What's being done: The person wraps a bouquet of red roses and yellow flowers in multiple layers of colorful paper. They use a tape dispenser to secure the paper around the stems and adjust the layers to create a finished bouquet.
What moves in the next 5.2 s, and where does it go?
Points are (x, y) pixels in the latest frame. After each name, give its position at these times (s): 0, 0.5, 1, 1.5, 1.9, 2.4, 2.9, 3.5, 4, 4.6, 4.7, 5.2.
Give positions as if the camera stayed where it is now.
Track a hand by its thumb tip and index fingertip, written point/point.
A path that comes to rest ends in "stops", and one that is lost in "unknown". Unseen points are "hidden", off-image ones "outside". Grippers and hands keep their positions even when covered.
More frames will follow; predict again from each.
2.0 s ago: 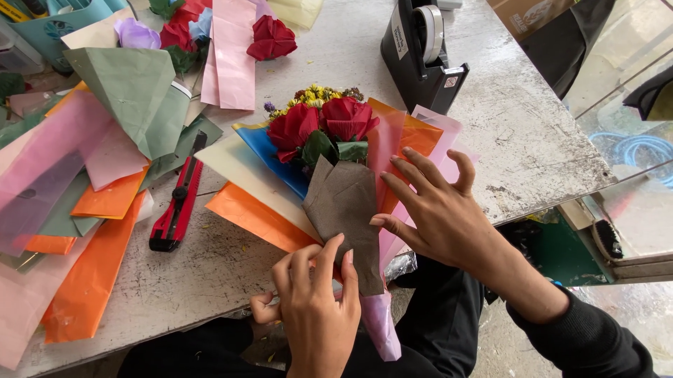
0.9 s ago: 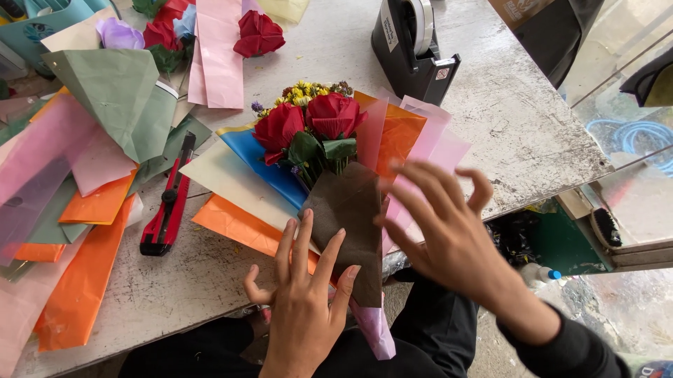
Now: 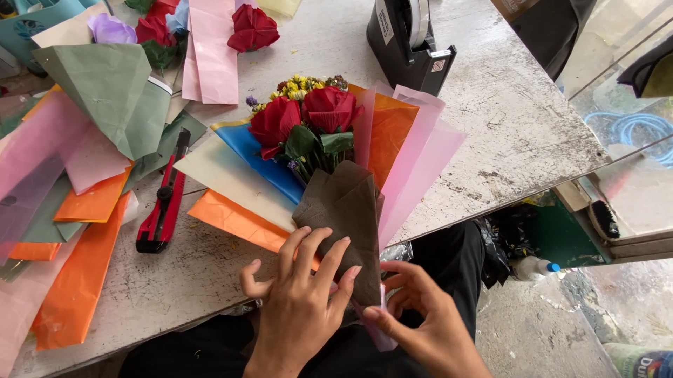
bouquet of red roses wrapped in colorful paper: (326, 184) (327, 169) (333, 171) (331, 170) (328, 169) (328, 168) (328, 170) (328, 169) (325, 168) stops
left hand: (353, 266)/(346, 243) (393, 237)/(379, 231) (393, 236)/(396, 222) (392, 226)/(400, 235) (402, 231)/(404, 238) (387, 235)/(400, 236) (393, 244)/(393, 233) (395, 244)/(394, 233) (390, 231)/(398, 239) (387, 230)/(401, 237) (384, 234)/(400, 238) (378, 237)/(396, 239)
right hand: (368, 311)/(378, 269) (425, 265)/(414, 238) (409, 251)/(419, 236) (410, 250)/(424, 236) (412, 249)/(442, 222) (414, 263)/(431, 240) (417, 254)/(426, 241) (444, 249)/(440, 243) (502, 241)/(494, 237) (496, 189)/(488, 184) (503, 133)/(497, 131) (431, 35)/(448, 60)

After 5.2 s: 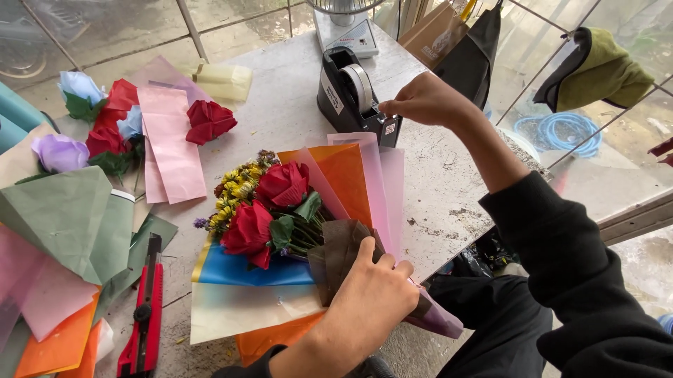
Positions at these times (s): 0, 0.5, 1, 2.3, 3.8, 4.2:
strip of clear tape: (375, 107) (377, 105) (385, 116) (391, 126) (448, 226) (439, 294)
left hand: (380, 305)/(397, 302) (377, 304)/(397, 301) (380, 303)/(396, 299) (378, 297)/(393, 301) (387, 305)/(392, 302) (392, 311)/(391, 296)
right hand: (380, 107)/(400, 125) (382, 108)/(392, 115) (390, 117)/(392, 123) (395, 130)/(391, 144) (457, 230)/(451, 225) (444, 294)/(437, 293)

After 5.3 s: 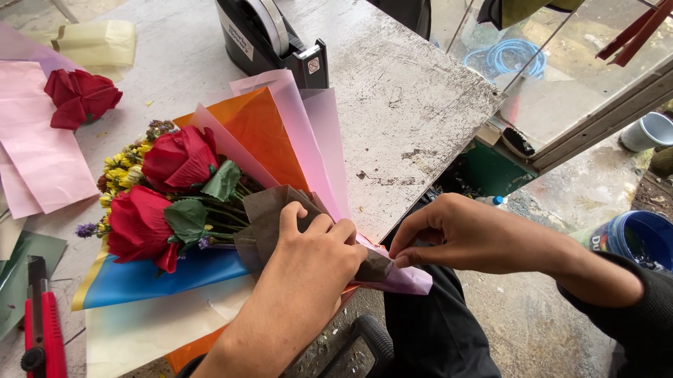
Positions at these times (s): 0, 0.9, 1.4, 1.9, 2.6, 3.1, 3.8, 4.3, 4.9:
right hand: (393, 265)/(389, 268) (382, 256)/(395, 261) (382, 258)/(392, 262) (382, 258)/(398, 263) (382, 260)/(392, 256) (391, 255)/(387, 248) (410, 264)/(391, 256) (413, 278)/(382, 260) (366, 95)/(357, 84)

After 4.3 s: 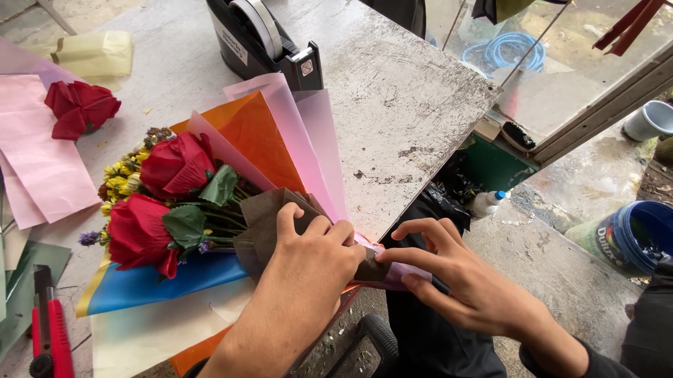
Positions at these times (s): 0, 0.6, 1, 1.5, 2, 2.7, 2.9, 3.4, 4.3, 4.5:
strip of clear tape: hidden hidden (284, 41) (278, 26) (298, 58) (302, 64) (302, 57) (310, 59) (319, 81) (318, 80)
left hand: (353, 284)/(350, 254) (345, 296)/(346, 267) (339, 292)/(346, 268) (337, 286)/(347, 267) (341, 295)/(349, 263) (345, 300)/(345, 268) (348, 292)/(343, 271) (350, 286)/(343, 269) (355, 293)/(344, 269) (352, 292)/(344, 271)
right hand: (409, 276)/(379, 259) (357, 96)/(348, 86) (286, 41)/(299, 47) (281, 29)/(303, 33) (304, 62)/(311, 73) (308, 72)/(310, 80) (310, 60)/(313, 69) (317, 65)/(324, 76) (328, 93)/(328, 101) (328, 94)/(329, 102)

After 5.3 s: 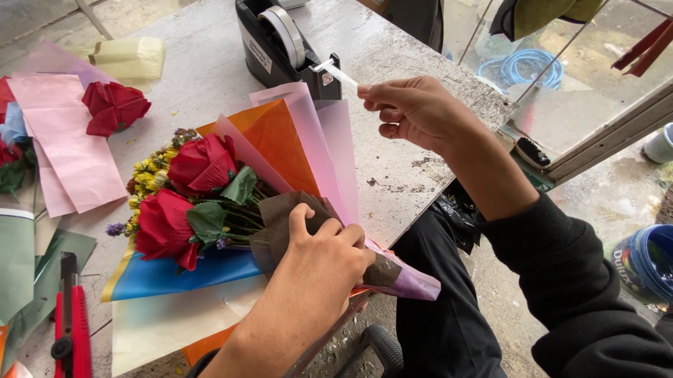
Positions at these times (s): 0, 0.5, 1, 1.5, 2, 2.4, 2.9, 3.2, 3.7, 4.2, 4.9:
strip of clear tape: (345, 79) (344, 95) (347, 104) (385, 145) (415, 256) (413, 309) (392, 293) (382, 274) (378, 268) (377, 270) (375, 276)
right hand: (360, 95)/(365, 105) (351, 112)/(346, 118) (351, 119)/(348, 127) (386, 141)/(386, 147) (422, 263)/(437, 264) (419, 324)/(438, 309) (396, 307)/(409, 297) (394, 272)/(408, 267) (382, 267)/(399, 254) (380, 260)/(395, 248) (380, 277)/(401, 247)

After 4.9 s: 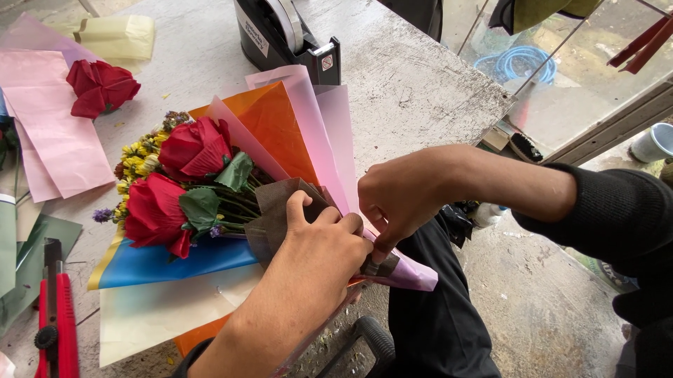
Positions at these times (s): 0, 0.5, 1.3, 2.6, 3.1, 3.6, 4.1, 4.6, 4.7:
left hand: (353, 283)/(355, 262) (361, 287)/(353, 259) (368, 284)/(354, 261) (358, 290)/(358, 255) (359, 288)/(357, 260) (362, 286)/(355, 255) (364, 279)/(357, 256) stops
right hand: (378, 265)/(400, 236) (379, 259)/(397, 233) (410, 293)/(426, 268) (381, 266)/(396, 247) (381, 266)/(394, 242) (378, 251)/(398, 240) (388, 238)/(385, 238) (382, 256)/(392, 238) (380, 260)/(392, 239)

